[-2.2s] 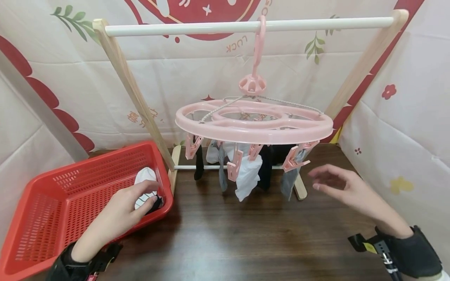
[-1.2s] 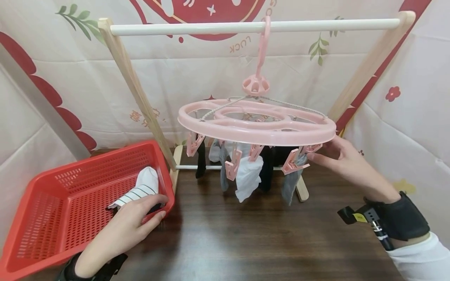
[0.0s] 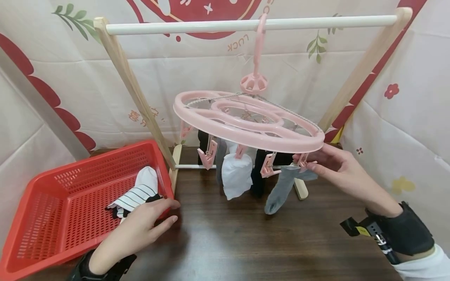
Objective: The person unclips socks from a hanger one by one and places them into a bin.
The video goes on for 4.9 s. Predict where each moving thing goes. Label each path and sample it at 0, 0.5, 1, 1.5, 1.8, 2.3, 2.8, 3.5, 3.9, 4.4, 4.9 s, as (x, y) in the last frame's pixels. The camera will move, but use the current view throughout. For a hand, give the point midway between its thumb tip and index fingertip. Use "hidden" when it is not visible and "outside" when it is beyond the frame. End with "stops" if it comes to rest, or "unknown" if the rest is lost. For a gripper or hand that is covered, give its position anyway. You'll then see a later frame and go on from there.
pink round clip hanger: (249, 119) (244, 117) (241, 117) (238, 116) (238, 116) (238, 117) (239, 117) (239, 116) (242, 119) (248, 119) (259, 120)
gray sock: (283, 187) (273, 195) (262, 200) (250, 205) (246, 207) (246, 207) (238, 207) (225, 213) (218, 216) (201, 209) (171, 195)
left hand: (187, 212) (205, 215) (223, 212) (249, 207) (255, 205) (251, 207) (242, 204) (232, 203) (225, 204) (207, 197) (178, 177)
right hand: (311, 160) (300, 168) (288, 172) (278, 177) (273, 177) (271, 177) (272, 176) (278, 173) (285, 172) (293, 178) (294, 199)

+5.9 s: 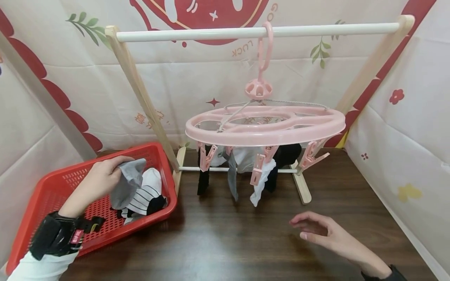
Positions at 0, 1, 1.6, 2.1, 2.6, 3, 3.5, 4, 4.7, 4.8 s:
pink round clip hanger: (265, 125) (265, 125) (265, 125) (265, 125) (265, 125) (262, 123) (257, 123) (249, 122) stops
left hand: (135, 164) (150, 172) (171, 180) (177, 170) (177, 129) (186, 123) (183, 113) (206, 107) (242, 143) (238, 143)
right hand: (305, 226) (304, 226) (314, 209) (329, 183) (355, 138) (351, 124) (340, 130) (325, 144) (318, 156) (320, 155)

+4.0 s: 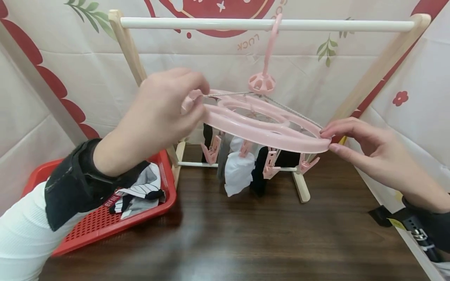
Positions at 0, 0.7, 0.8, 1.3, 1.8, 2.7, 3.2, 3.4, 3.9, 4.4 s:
left hand: (211, 101) (251, 139) (247, 139) (221, 128) (208, 114) (212, 108) (233, 126) (246, 139) (252, 159) (229, 152)
right hand: (333, 143) (326, 156) (329, 154) (344, 147) (338, 154) (317, 162) (318, 164) (314, 165) (310, 168) (317, 161)

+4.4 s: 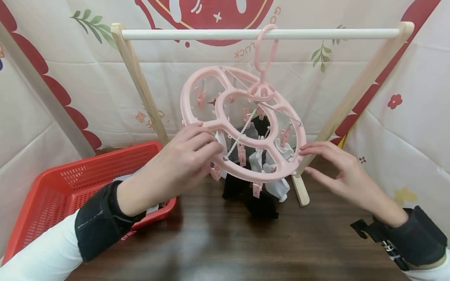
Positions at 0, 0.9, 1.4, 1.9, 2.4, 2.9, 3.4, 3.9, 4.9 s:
left hand: (224, 154) (205, 135) (208, 130) (204, 153) (210, 189) (227, 207) (232, 220) (238, 229) (245, 227)
right hand: (311, 163) (305, 165) (298, 175) (288, 176) (278, 177) (271, 176) (266, 176) (274, 176) (293, 193)

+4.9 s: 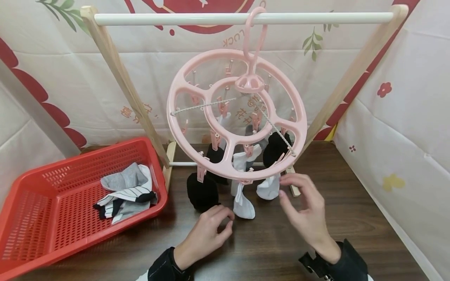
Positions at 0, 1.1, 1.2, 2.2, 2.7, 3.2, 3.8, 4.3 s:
white sock: (243, 204) (244, 206) (244, 206) (243, 219) (238, 223) (229, 224) (210, 210) (178, 192)
left hand: (239, 222) (247, 208) (247, 207) (240, 217) (232, 226) (226, 230) (203, 217) (170, 191)
right hand: (287, 187) (250, 187) (251, 188) (262, 179) (265, 175) (262, 179) (273, 195) (297, 196)

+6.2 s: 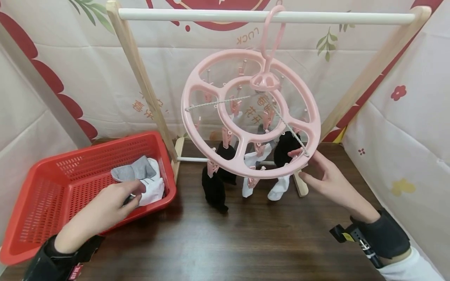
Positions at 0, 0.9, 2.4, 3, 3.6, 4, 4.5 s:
white sock: (278, 188) (278, 188) (279, 203) (273, 207) (267, 211) (263, 212) (262, 216)
left hand: (153, 197) (184, 217) (261, 212) (265, 205) (263, 211) (257, 217) (258, 220)
right hand: (302, 163) (299, 172) (296, 179) (286, 180) (281, 180) (281, 181) (288, 180)

